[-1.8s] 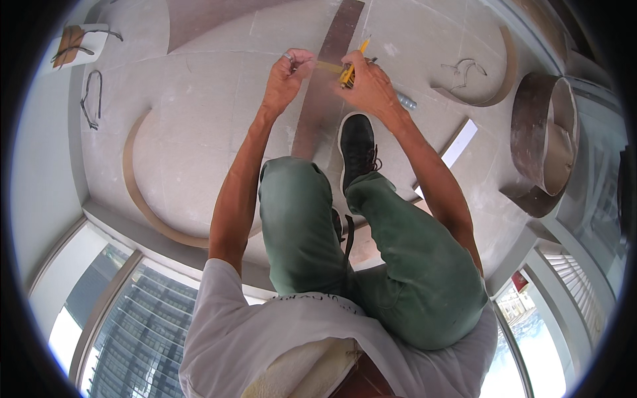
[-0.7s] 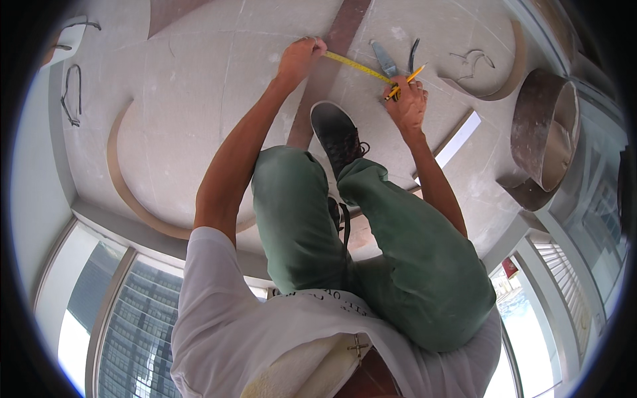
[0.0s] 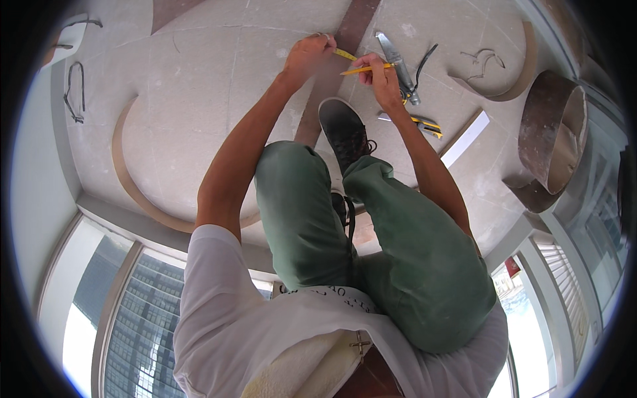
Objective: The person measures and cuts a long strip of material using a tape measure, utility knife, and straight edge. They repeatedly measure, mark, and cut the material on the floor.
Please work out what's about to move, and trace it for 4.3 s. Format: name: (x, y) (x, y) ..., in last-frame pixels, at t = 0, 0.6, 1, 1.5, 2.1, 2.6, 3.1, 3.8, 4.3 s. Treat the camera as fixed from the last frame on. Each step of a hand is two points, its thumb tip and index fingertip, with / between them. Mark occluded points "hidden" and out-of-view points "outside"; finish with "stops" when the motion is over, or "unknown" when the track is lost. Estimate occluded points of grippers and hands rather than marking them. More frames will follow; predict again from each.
yellow tape measure: (402, 96) (400, 97) (399, 97) (400, 97) (400, 97) (400, 97) (398, 95) (383, 93) (379, 104)
yellow pencil: (366, 69) (362, 72) (362, 72) (362, 72) (361, 72) (362, 72) (389, 77) (396, 79) (382, 89)
long straight brown strip: (331, 70) (331, 70) (331, 70) (331, 70) (331, 70) (331, 70) (331, 70) (337, 70) (339, 47)
left hand: (332, 47)/(331, 45) (331, 48)/(330, 48) (331, 48)/(330, 48) (331, 48)/(331, 47) (331, 47)/(331, 47) (331, 48)/(331, 47) (329, 50)/(331, 46) (332, 57)/(322, 49) (338, 3)/outside
right hand: (372, 59)/(356, 65) (362, 71)/(356, 68) (362, 70)/(356, 67) (361, 70)/(356, 67) (359, 70)/(354, 67) (359, 69)/(354, 66) (381, 83)/(385, 76) (390, 79)/(390, 75) (378, 92)/(378, 89)

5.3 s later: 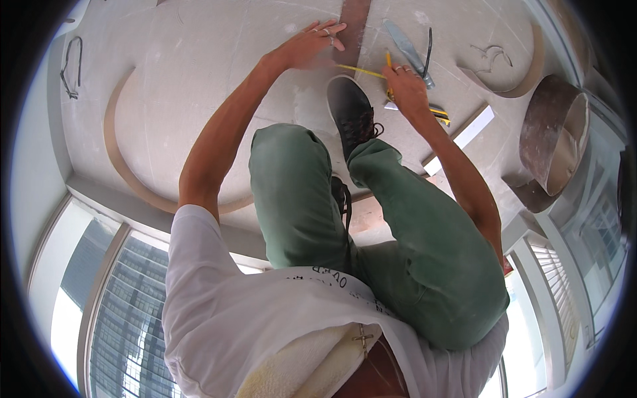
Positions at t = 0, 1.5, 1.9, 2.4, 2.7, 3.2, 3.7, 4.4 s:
yellow tape measure: (394, 88) (395, 98) (408, 96) stops
yellow pencil: (389, 72) (394, 82) (375, 87) stops
left hand: (329, 61)/(338, 48) (331, 64)/(329, 61) stops
right hand: (392, 82)/(387, 73) (389, 82)/(389, 78) (368, 85)/(369, 82) stops

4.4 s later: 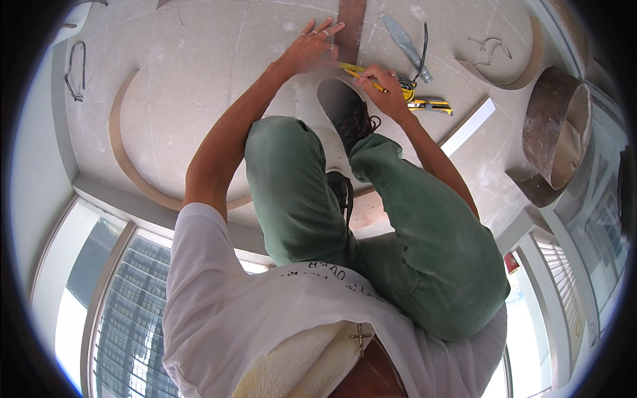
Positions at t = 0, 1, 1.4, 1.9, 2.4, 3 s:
yellow tape measure: (407, 91) (391, 97) (433, 131) (434, 146) stops
yellow pencil: (367, 81) (387, 77) (438, 125) (446, 95) (364, 69) (399, 78)
long straight brown strip: (349, 30) (349, 30) (349, 16) (349, 12) (349, 17) (357, 7)
yellow and black utility knife: (427, 105) (427, 105) (427, 105) (446, 108) stops
left hand: (330, 58)/(329, 56) (333, 48)/(337, 35) (346, 26)/(349, 13) (358, 23)/outside (355, 23)/outside (351, 28)/(351, 7)
right hand: (362, 82)/(363, 80) (378, 96)/(384, 77) (421, 131)/(437, 116) (424, 105)/(438, 90) (362, 92)/(357, 81) (387, 85)/(384, 73)

